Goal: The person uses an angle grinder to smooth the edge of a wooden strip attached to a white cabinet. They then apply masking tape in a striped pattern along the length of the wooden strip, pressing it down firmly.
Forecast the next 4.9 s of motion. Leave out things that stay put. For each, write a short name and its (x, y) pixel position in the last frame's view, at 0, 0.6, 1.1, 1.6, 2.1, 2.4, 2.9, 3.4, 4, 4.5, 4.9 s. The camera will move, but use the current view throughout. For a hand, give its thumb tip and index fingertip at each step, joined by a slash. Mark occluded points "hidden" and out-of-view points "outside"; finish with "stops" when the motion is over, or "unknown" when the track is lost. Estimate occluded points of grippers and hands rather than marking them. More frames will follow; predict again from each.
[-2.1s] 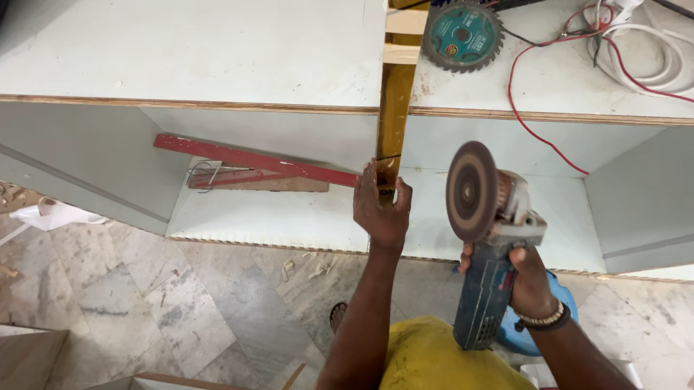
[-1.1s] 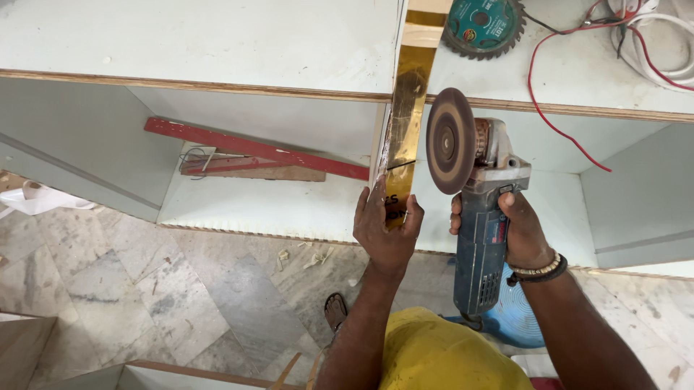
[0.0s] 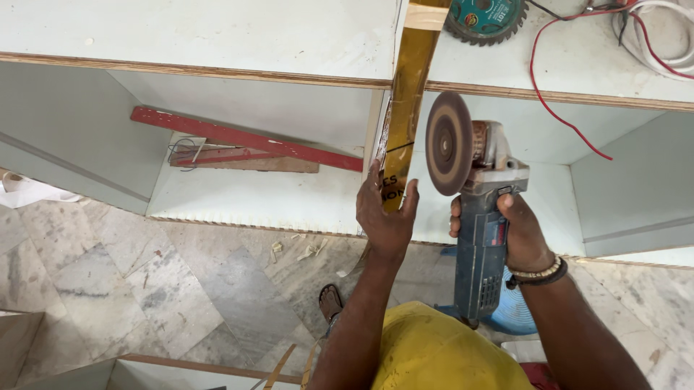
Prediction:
angle grinder: (483, 197) (476, 190) (473, 196) (476, 199) (472, 190) (471, 197) (483, 205) (508, 217) (540, 220) (542, 215) (556, 217)
gold edge strip: (407, 103) (409, 108) (409, 113) (410, 114) (409, 114) (410, 113) (409, 114) (407, 90) (417, 71) (423, 69) (427, 59)
left hand: (412, 181)/(376, 162) (411, 189)/(383, 169) (412, 189)/(384, 166) (412, 190)/(382, 169) (412, 189)/(383, 167) (412, 189)/(382, 167) (412, 190)/(381, 169) (419, 150)/(378, 128) (424, 101)/(392, 95) (437, 87)/(395, 76) (435, 73)/(409, 66)
right hand: (508, 196)/(461, 188) (500, 186)/(456, 182) (493, 193)/(452, 187) (494, 192)/(457, 190) (493, 183)/(452, 183) (490, 191)/(450, 191) (505, 202)/(463, 200) (544, 219)/(489, 202) (584, 229)/(521, 203) (590, 229)/(536, 201) (609, 232)/(551, 200)

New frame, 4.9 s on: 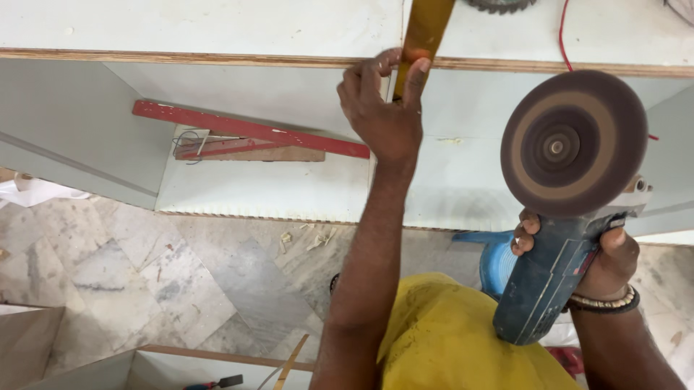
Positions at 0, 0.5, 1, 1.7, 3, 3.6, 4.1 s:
angle grinder: (564, 214) (576, 222) (575, 229) (586, 233) (675, 303) outside outside
gold edge strip: (421, 46) (405, 47) (403, 48) (385, 55) (507, 149) stops
left hand: (428, 63)/(400, 56) (422, 60)/(391, 39) (443, 50)/(401, 31) (437, 62)/(409, 41) (561, 370)/(567, 326) outside (650, 330)/(621, 334)
right hand: (621, 233)/(559, 195) (632, 243)/(562, 202) (633, 248)/(565, 208) (646, 248)/(570, 213) outside/(651, 289) outside outside

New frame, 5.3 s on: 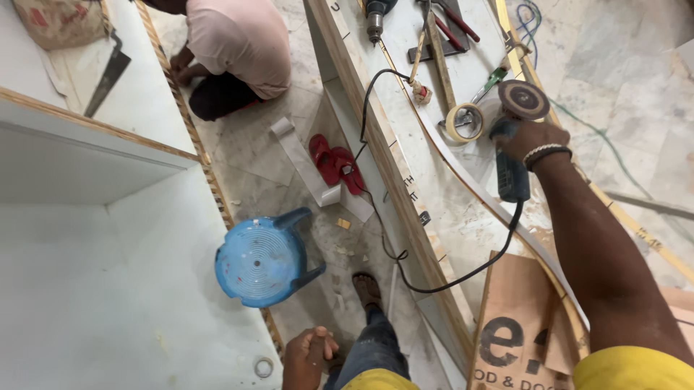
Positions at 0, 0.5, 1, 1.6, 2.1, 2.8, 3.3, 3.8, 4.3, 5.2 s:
roll of masking tape: (464, 122) hidden hidden outside outside outside outside outside outside outside
left hand: (321, 324)/(328, 344) (357, 351)/(351, 348) outside outside outside outside outside outside unknown
right hand: (495, 141)/(515, 136) (383, 162)/(387, 155) (338, 274)/(334, 259) outside outside outside outside outside outside outside

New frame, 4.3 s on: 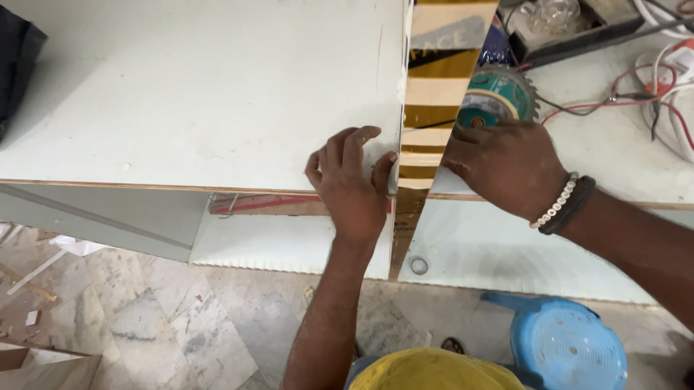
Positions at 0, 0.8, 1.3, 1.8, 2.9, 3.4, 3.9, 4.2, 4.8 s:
roll of masking tape: (486, 119) (518, 126) (625, 294) (439, 286) hidden (463, 217) (449, 250) (467, 218) (464, 227)
left hand: (389, 151)/(375, 135) (466, 169)/(427, 166) (489, 200)/(424, 180) (407, 249)/(415, 257) (442, 201)/(409, 193) (446, 187)/(412, 185) (439, 252)/(433, 248) (396, 205)/(398, 206) (441, 208)/(408, 196)
right hand: (445, 162)/(443, 149) (482, 145)/(482, 141) (607, 328)/(606, 226) (449, 304)/(437, 245) (454, 192)/(454, 195) (459, 190)/(450, 196) (454, 277)/(435, 219) (446, 229)/(441, 217) (451, 206)/(438, 197)

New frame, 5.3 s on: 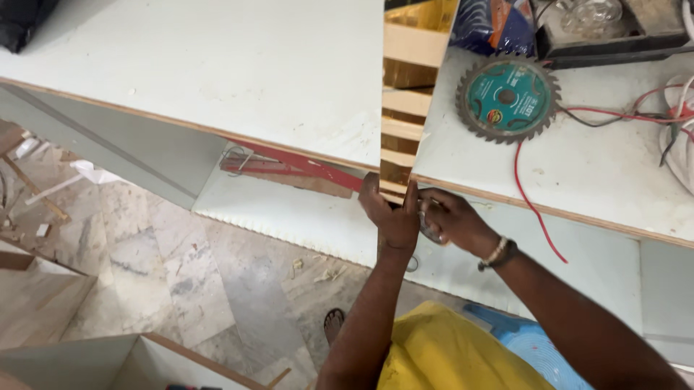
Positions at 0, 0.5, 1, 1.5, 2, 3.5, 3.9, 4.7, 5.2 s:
roll of masking tape: (433, 220) (424, 241) (440, 197) (433, 211) (426, 223) hidden (397, 234) (384, 260) (381, 265)
left hand: (417, 180)/(380, 171) (414, 247)/(411, 240) (371, 169)/(373, 168) (411, 192)/(385, 176) (416, 176)/(392, 171) (395, 213)/(375, 202) (379, 220)/(353, 211) (337, 238)/(333, 238) (332, 244)/(334, 239)
right hand: (422, 205)/(420, 199) (417, 278)/(413, 213) (415, 208)/(411, 193) (416, 183)/(413, 168) (421, 197)/(415, 203) (411, 203)/(407, 199) (392, 207)/(391, 214) (381, 271)/(386, 249) (371, 262)/(367, 265)

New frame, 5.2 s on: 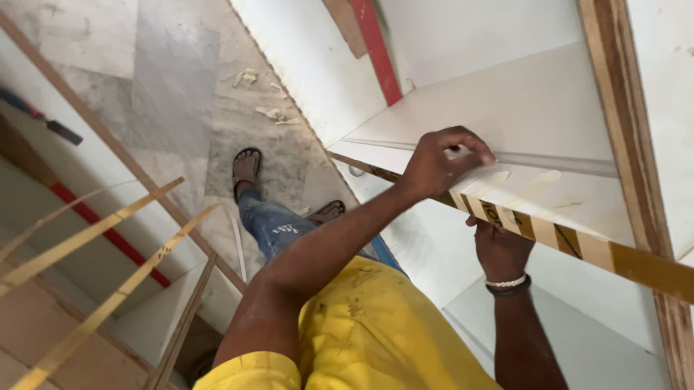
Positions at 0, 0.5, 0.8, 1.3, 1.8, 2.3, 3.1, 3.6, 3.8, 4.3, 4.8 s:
roll of masking tape: (479, 215) (468, 214) (453, 232) (457, 208) hidden hidden (433, 204) (403, 186) (400, 185) (390, 178) (390, 181)
left hand: (483, 162)/(478, 155) (472, 196)/(457, 165) (485, 187)/(481, 142) (457, 173)/(456, 170) (484, 119)/(478, 113) (478, 152)/(465, 125) (410, 178)/(412, 157) (381, 158)/(381, 150) (384, 160)/(376, 151) (387, 162)/(375, 148) (386, 169)/(381, 156)
right hand: (485, 209)/(475, 206) (476, 190)/(472, 198) (448, 228)/(455, 199) (456, 221)/(468, 183) (486, 165)/(485, 167) (476, 159)/(474, 166) (426, 203)/(442, 188) (407, 179)/(419, 177) (400, 177)/(410, 174) (388, 174)/(401, 167) (390, 177)/(401, 173)

